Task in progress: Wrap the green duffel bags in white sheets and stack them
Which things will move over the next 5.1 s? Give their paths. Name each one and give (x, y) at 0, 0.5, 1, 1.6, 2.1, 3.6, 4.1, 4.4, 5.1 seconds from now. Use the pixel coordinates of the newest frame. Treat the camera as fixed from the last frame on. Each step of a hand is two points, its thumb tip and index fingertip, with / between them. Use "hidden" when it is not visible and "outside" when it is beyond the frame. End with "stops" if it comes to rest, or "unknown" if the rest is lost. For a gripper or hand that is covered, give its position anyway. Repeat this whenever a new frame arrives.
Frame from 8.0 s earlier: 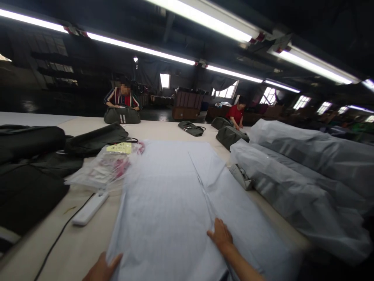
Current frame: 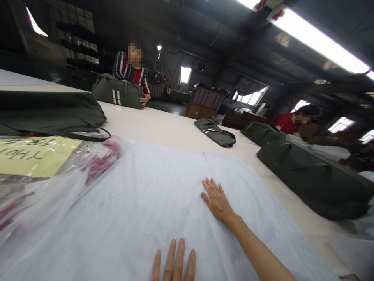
large white wrapping sheet: (175, 222) (174, 224) (177, 224) (178, 218) (176, 214) (175, 236) (179, 226) (178, 226) (180, 230)
right hand: (202, 194)/(203, 182) (198, 179)/(201, 171) (198, 182)/(200, 173) (196, 168)/(199, 162) (200, 173)/(203, 167) (230, 192)/(232, 184) (220, 188)/(221, 179) (211, 189)/(212, 179) (213, 189)/(215, 178)

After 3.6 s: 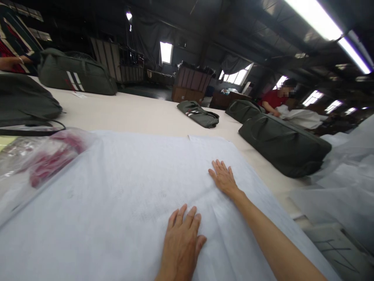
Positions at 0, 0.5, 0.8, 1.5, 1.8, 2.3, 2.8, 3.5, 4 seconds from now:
large white wrapping sheet: (155, 219) (158, 209) (158, 209) (159, 213) (166, 213) stops
piece of clear tape: hidden hidden hidden hidden hidden hidden hidden outside (300, 216)
left hand: (198, 233)/(200, 215) (205, 237)/(201, 217) (206, 238)/(201, 214) (197, 236)/(201, 216) (197, 232)/(199, 216) (190, 228)/(195, 225) (194, 230)/(197, 222) (194, 229)/(197, 220) (197, 238)/(201, 216)
right hand: (210, 169)/(213, 162) (199, 168)/(201, 159) (191, 170)/(193, 160) (192, 170)/(195, 159) (213, 197)/(211, 183) outside unknown

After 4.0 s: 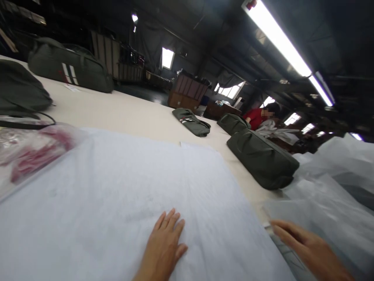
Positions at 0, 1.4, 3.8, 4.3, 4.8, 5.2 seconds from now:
piece of clear tape: (268, 224) (171, 157) hidden hidden hidden hidden
left hand: (178, 244)/(184, 222) (197, 243)/(185, 223) unknown
right hand: (275, 229)/(271, 228) (167, 158)/(175, 159) unknown

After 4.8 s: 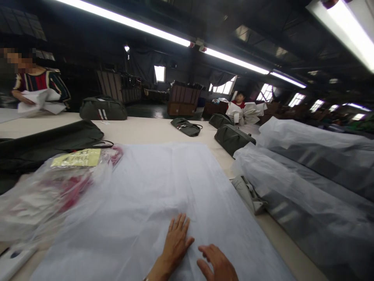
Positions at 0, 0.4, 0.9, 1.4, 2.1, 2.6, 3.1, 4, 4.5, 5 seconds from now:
piece of clear tape: hidden hidden hidden hidden (263, 201) (221, 195) (177, 189) stops
left hand: (190, 237)/(190, 219) (187, 211)/(186, 199) (184, 205)/(183, 197) (182, 209)/(184, 203) (182, 209)/(184, 202) (184, 208)/(183, 198) (185, 208)/(184, 197) (188, 208)/(184, 196) (180, 202)/(181, 194) outside
right hand: (202, 261)/(198, 252) (187, 253)/(187, 230) (234, 233)/(231, 226) (263, 195)/(262, 197) (263, 197)/(264, 200) unknown

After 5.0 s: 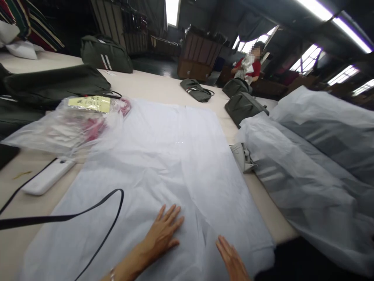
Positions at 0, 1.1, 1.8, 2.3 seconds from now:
large white wrapping sheet: (164, 180) (159, 198) (162, 198) (158, 192)
left hand: (175, 240)/(184, 218) (191, 238)/(201, 237) (199, 253)/(196, 248) (196, 268)/(192, 260)

